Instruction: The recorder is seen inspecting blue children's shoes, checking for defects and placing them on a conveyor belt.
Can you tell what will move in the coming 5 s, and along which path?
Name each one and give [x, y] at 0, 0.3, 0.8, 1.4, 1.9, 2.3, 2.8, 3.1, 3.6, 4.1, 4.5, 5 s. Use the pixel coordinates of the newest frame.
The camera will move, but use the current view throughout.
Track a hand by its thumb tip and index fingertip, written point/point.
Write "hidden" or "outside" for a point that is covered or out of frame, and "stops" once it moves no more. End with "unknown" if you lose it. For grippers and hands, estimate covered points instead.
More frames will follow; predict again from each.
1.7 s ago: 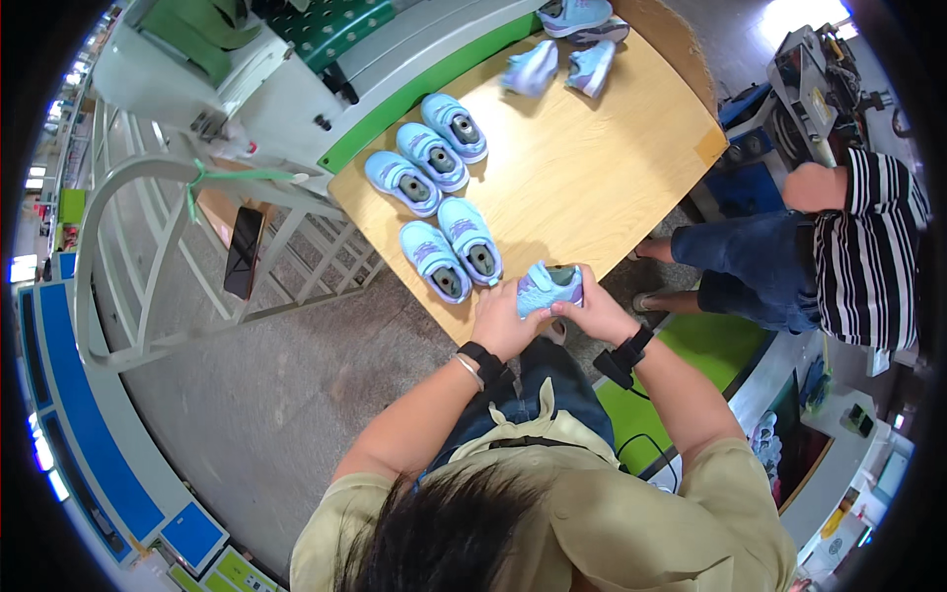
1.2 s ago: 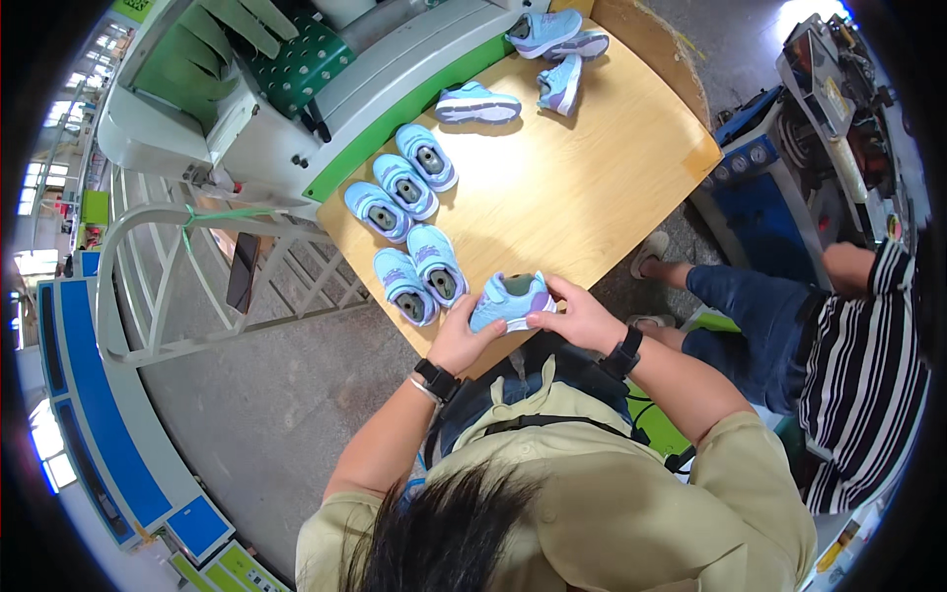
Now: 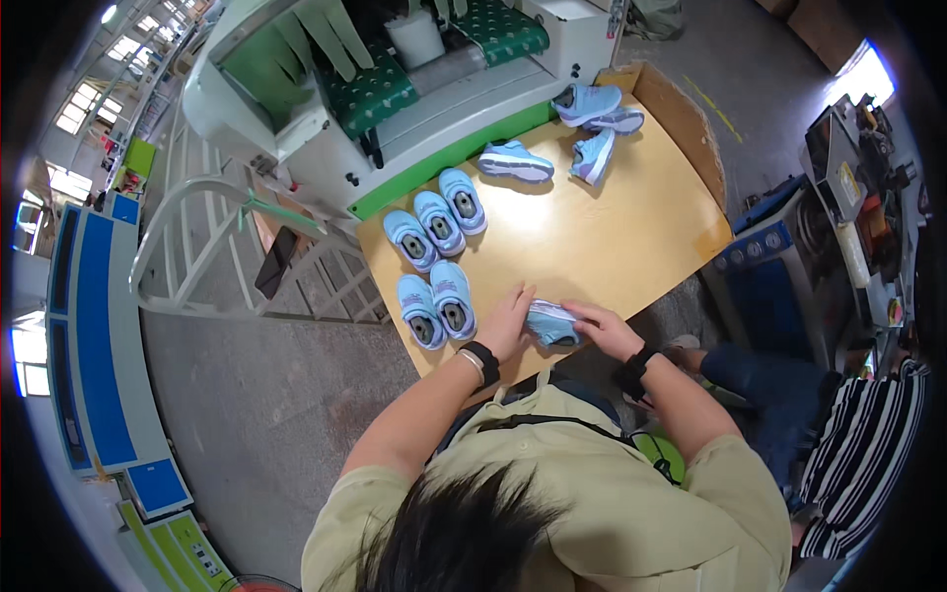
light blue children's shoe: [552, 323] [551, 328] [547, 323] [548, 307] [552, 317] [554, 315] [551, 319] [554, 323] [564, 342] [569, 346] [571, 343] [576, 348]
left hand: [534, 330]/[539, 296] [544, 318]/[539, 309] [530, 310]/[531, 302] [528, 275]/[536, 281] [515, 292]/[532, 275] [515, 297]/[536, 260] [506, 290]/[531, 275] [504, 289]/[530, 276] [508, 323]/[532, 301] [511, 329]/[537, 310] [519, 324]/[542, 305] [524, 326]/[547, 305]
right hand: [573, 323]/[561, 305] [553, 322]/[559, 314] [553, 317]/[560, 312] [554, 288]/[561, 302] [564, 298]/[540, 320] [567, 298]/[537, 338] [560, 311]/[540, 345] [565, 315]/[545, 349] [565, 313]/[551, 373] [567, 316]/[553, 378] [576, 315]/[557, 372] [576, 320]/[556, 379]

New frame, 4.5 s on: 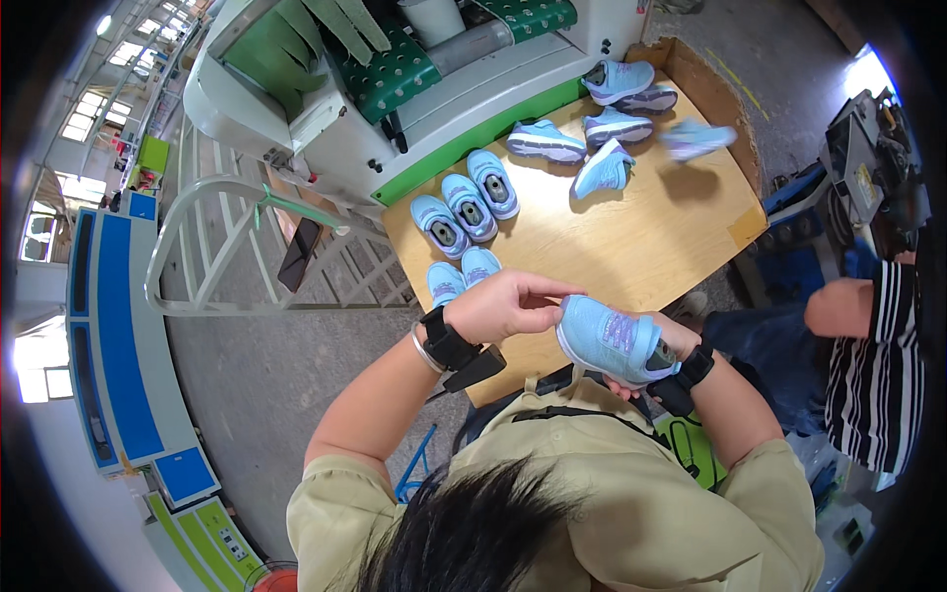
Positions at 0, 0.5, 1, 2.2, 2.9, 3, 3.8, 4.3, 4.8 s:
light blue children's shoe: [614, 342] [619, 348] [582, 269] [369, 26] [376, 6] stops
light blue children's shoe: [602, 170] [602, 170] [602, 170] outside outside outside outside outside hidden
light blue children's shoe: [695, 141] [695, 141] [695, 141] [695, 141] [667, 138] [646, 174] [562, 253] [562, 253] [521, 250]
light blue children's shoe: [546, 141] [546, 141] [546, 141] [546, 141] [546, 141] [546, 141] [546, 141] [590, 200] [555, 248]
left hand: [559, 320]/[582, 298] [565, 323]/[588, 300] [574, 282]/[551, 243] [396, 61]/[352, 48] [450, 248]/[450, 232] [481, 243]/[481, 223] [520, 229]/[510, 191] [557, 262]/[555, 236] [532, 307]/[544, 300]
right hand: [614, 306]/[595, 365] [614, 311]/[594, 373] [600, 258]/[569, 277] [588, 45]/[611, 6] [663, 147]/[685, 141] [645, 210]/[660, 185] [579, 202]/[581, 177] [628, 204]/[607, 174] [553, 258]/[554, 221]

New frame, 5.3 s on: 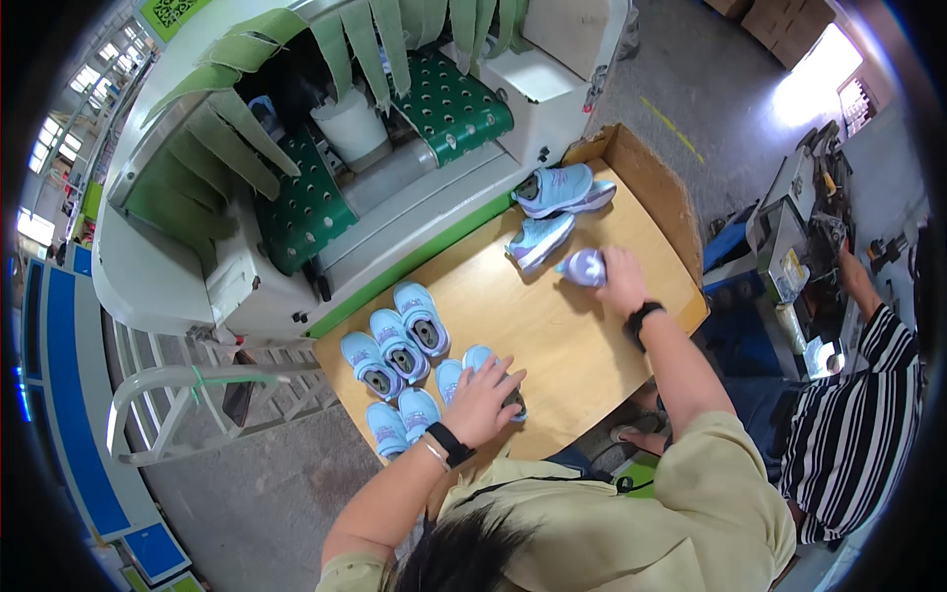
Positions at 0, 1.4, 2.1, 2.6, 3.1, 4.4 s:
light blue children's shoe: [490, 377] [491, 379] [428, 92] [428, 92] [428, 92] hidden
light blue children's shoe: [584, 268] [298, 214] [291, 171] [291, 171] [291, 171] hidden
light blue children's shoe: [540, 241] [540, 241] [540, 241] [514, 317] [500, 386] [500, 386]
light blue children's shoe: hidden [585, 272] [585, 272] [585, 272] [612, 306] [531, 374]
light blue children's shoe: [553, 189] [553, 189] [553, 189] [553, 189] [553, 189] [597, 380]
left hand: [515, 409]/[520, 375] [315, 214]/[275, 201] [387, 363]/[364, 327] [501, 326]/[483, 286] [511, 393]/[489, 353] [426, 403]/[417, 381]
right hand: [597, 287]/[599, 254] [496, 405]/[504, 352] [470, 189]/[495, 157] [506, 358]/[494, 317] [602, 325]/[621, 295] [600, 358]/[619, 332]

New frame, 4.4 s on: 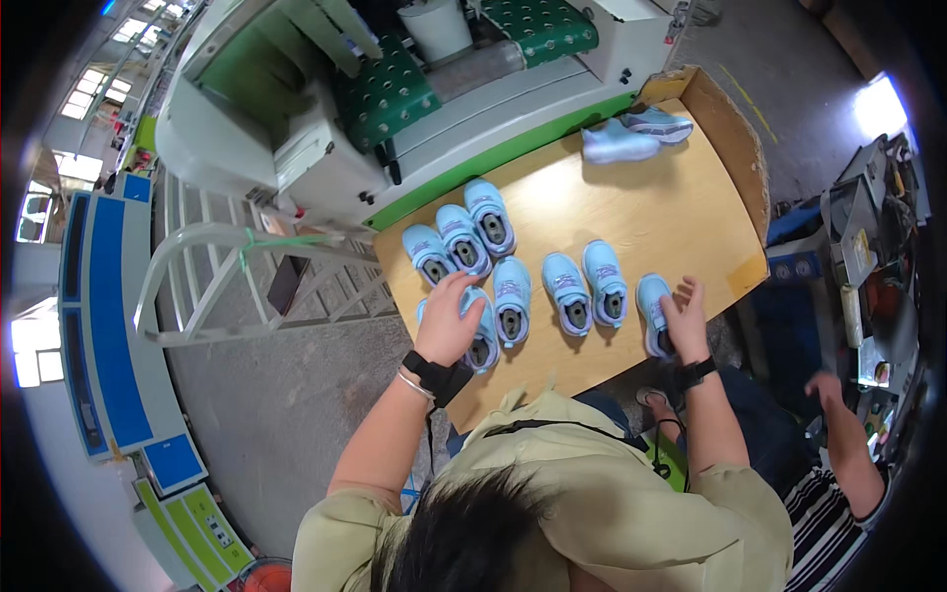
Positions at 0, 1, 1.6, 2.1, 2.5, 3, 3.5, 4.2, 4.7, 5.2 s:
light blue children's shoe: [656, 314] [616, 283] [616, 283] hidden hidden hidden hidden hidden hidden hidden
light blue children's shoe: [657, 126] [657, 126] [643, 132] [635, 184] [555, 186] [619, 262] [628, 269] [570, 3] outside outside
light blue children's shoe: [618, 144] [602, 163] [546, 191] [528, 211] stops
light blue children's shoe: hidden hidden hidden hidden [730, 163] [730, 163] [553, 154] [386, 7] stops
light blue children's shoe: hidden hidden hidden hidden hidden [637, 145] [637, 145] [632, 145] [629, 145] [545, 256]
left hand: [482, 302]/[476, 279] [504, 311]/[498, 285] [559, 226]/[551, 193] [557, 267]/[554, 230] [557, 230]/[534, 189] [581, 208]/[573, 193] [538, 218]/[504, 179] [424, 134]/[382, 100] [433, 293]/[425, 267] [538, 271]/[530, 227]
right hand: [659, 295]/[682, 273] [622, 185]/[630, 156] [642, 123]/[662, 119] [627, 177]/[645, 157] [595, 225]/[603, 191] [615, 271]/[625, 236] [550, 206]/[561, 161] [581, 59]/[599, 28] [632, 154]/[663, 131] [581, 238]/[573, 197]

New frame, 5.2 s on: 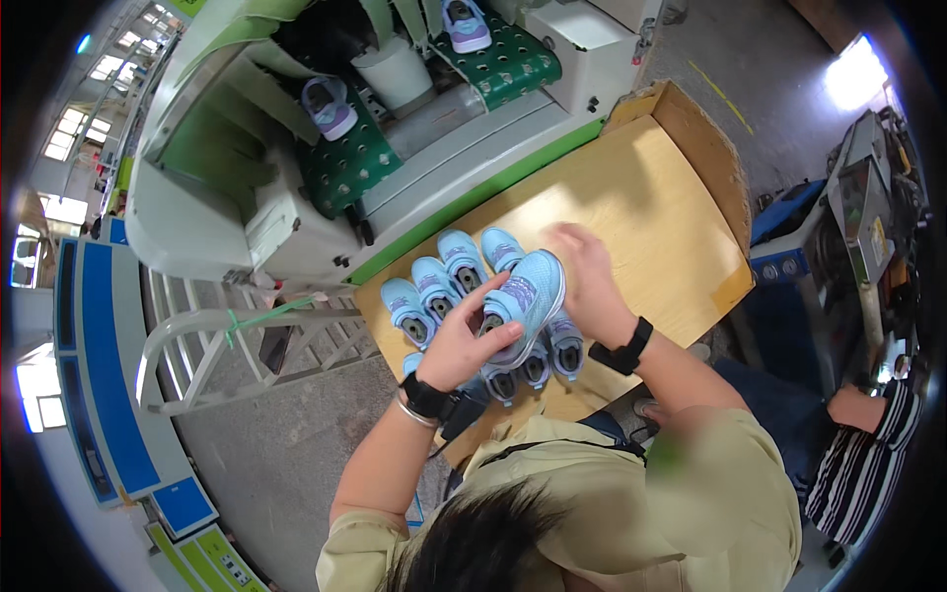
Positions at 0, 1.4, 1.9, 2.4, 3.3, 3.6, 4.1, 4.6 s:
light blue children's shoe: [524, 305] [510, 265] [510, 265] [510, 258] [460, 22] [460, 22] [460, 22] hidden
light blue children's shoe: hidden [669, 136] [594, 189] [321, 122] [313, 106] stops
light blue children's shoe: hidden hidden hidden hidden hidden [688, 220] [688, 220] [549, 188]
left hand: [515, 329]/[505, 279] [391, 358]/[384, 337] [473, 303]/[460, 251] [350, 131]/[299, 127] [483, 394]/[466, 355] [477, 386]/[462, 349] [492, 390]/[471, 345] [474, 381]/[464, 353]
right hand: [558, 284]/[546, 247] [683, 187]/[701, 174] [614, 177]/[622, 169] [524, 281]/[515, 235] [586, 319]/[582, 288] [597, 315]/[598, 300] [579, 319]/[577, 317] [580, 197]/[571, 154]

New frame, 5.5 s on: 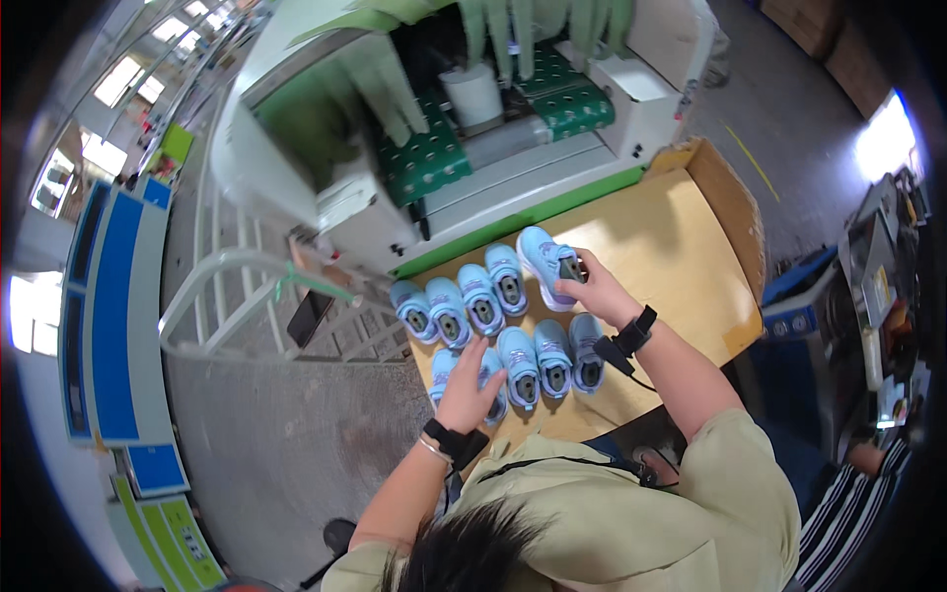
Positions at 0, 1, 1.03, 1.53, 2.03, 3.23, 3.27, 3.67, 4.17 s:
left hand: [507, 383]/[490, 347] [495, 406]/[503, 371] [495, 407]/[504, 370] [539, 555]/[543, 549] [530, 576]/[540, 561] [446, 531]/[459, 532] [437, 561]/[449, 566] unknown
right hand: [561, 284]/[569, 251] [606, 464]/[607, 459] [600, 467]/[602, 461] [603, 470]/[607, 463] [592, 491]/[596, 486] [528, 558]/[529, 558] [524, 560]/[526, 559] [533, 571]/[538, 569] [529, 573]/[533, 570]

